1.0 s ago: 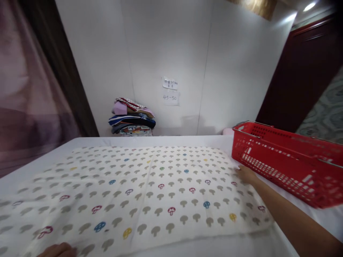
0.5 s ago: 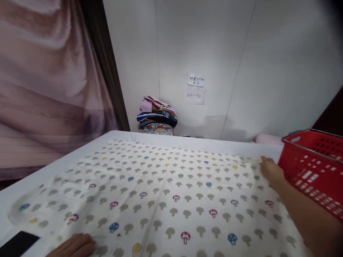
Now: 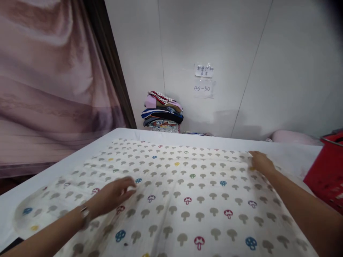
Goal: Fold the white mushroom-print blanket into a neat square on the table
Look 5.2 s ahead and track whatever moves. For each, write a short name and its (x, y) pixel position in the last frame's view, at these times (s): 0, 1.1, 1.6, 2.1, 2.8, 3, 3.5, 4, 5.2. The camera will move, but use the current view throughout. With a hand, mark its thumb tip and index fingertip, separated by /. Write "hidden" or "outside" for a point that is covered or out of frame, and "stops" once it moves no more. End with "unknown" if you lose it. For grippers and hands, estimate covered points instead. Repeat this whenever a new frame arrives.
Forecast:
white mushroom-print blanket: (174, 187) (174, 177) (172, 183) (173, 180) (172, 176) (173, 177) (172, 175) (175, 179) (169, 181)
right hand: (254, 159)/(250, 153) (230, 169)/(229, 165) unknown

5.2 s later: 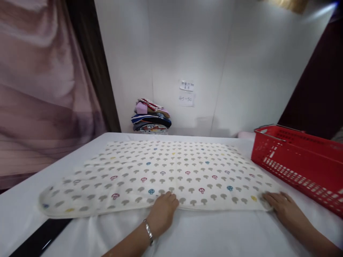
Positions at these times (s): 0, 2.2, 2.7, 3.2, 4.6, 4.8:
white mushroom-print blanket: (170, 168) (169, 172) (173, 168) (187, 166) (216, 167) (214, 167)
left hand: (170, 208)/(176, 212) (59, 215)/(67, 201) (42, 204)/(34, 206) (162, 141)/(162, 141) (192, 201)/(200, 202) (194, 200)/(200, 204)

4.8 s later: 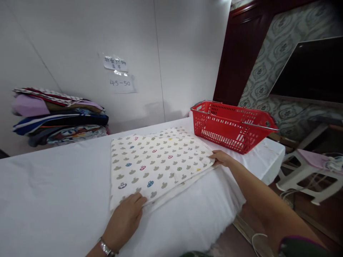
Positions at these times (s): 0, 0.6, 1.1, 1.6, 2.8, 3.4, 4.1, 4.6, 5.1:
white mushroom-print blanket: (158, 158) (160, 159) (160, 160) (160, 161) (150, 170) (149, 170) (127, 192) (126, 190) (130, 189)
left hand: (138, 206)/(147, 203) (151, 209)/(159, 209) (147, 214)/(157, 210) (123, 231)/(128, 222) (95, 250)/(110, 235) (77, 256)/(102, 233) (29, 242)/(45, 227) (131, 241)/(140, 224) (139, 230)/(146, 218)
right hand: (208, 158)/(207, 155) (213, 157)/(215, 156) (212, 157)/(215, 157) (212, 156)/(216, 156) (198, 185)/(193, 178) (211, 186)/(199, 182) (171, 244)/(161, 245) (174, 151)/(176, 149) (191, 142)/(190, 143)

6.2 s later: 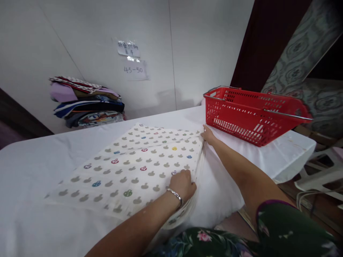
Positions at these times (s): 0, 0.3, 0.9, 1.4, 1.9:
left hand: (193, 183)/(188, 178) (190, 183)/(190, 179) (196, 187)/(196, 185) (203, 178)/(198, 175) (209, 186)/(202, 168)
right hand: (201, 134)/(204, 126) (201, 135)/(204, 127) (203, 134)/(203, 128) (202, 131)/(203, 130) (203, 135)/(202, 133)

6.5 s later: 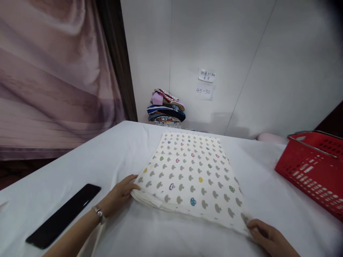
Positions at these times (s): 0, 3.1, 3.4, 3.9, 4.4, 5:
right hand: (250, 232)/(249, 235) (216, 149)/(218, 146) (217, 151)/(218, 150) (228, 182)/(227, 173) (249, 223)/(243, 207) (239, 240)/(231, 224)

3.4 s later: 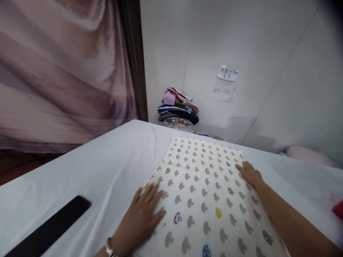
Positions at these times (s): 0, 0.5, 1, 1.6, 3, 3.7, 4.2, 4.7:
white mushroom-print blanket: (201, 182) (201, 182) (201, 182) (209, 193) (210, 194) (211, 194) (208, 195) (206, 191)
left hand: (161, 215)/(165, 193) (164, 216)/(165, 195) (138, 199)/(138, 186) (126, 248)/(137, 251) (129, 249)/(136, 251) (129, 249)/(131, 255) outside (131, 240)/(140, 243)
right hand: (239, 166)/(239, 165) (256, 216)/(253, 200) outside outside outside outside outside outside

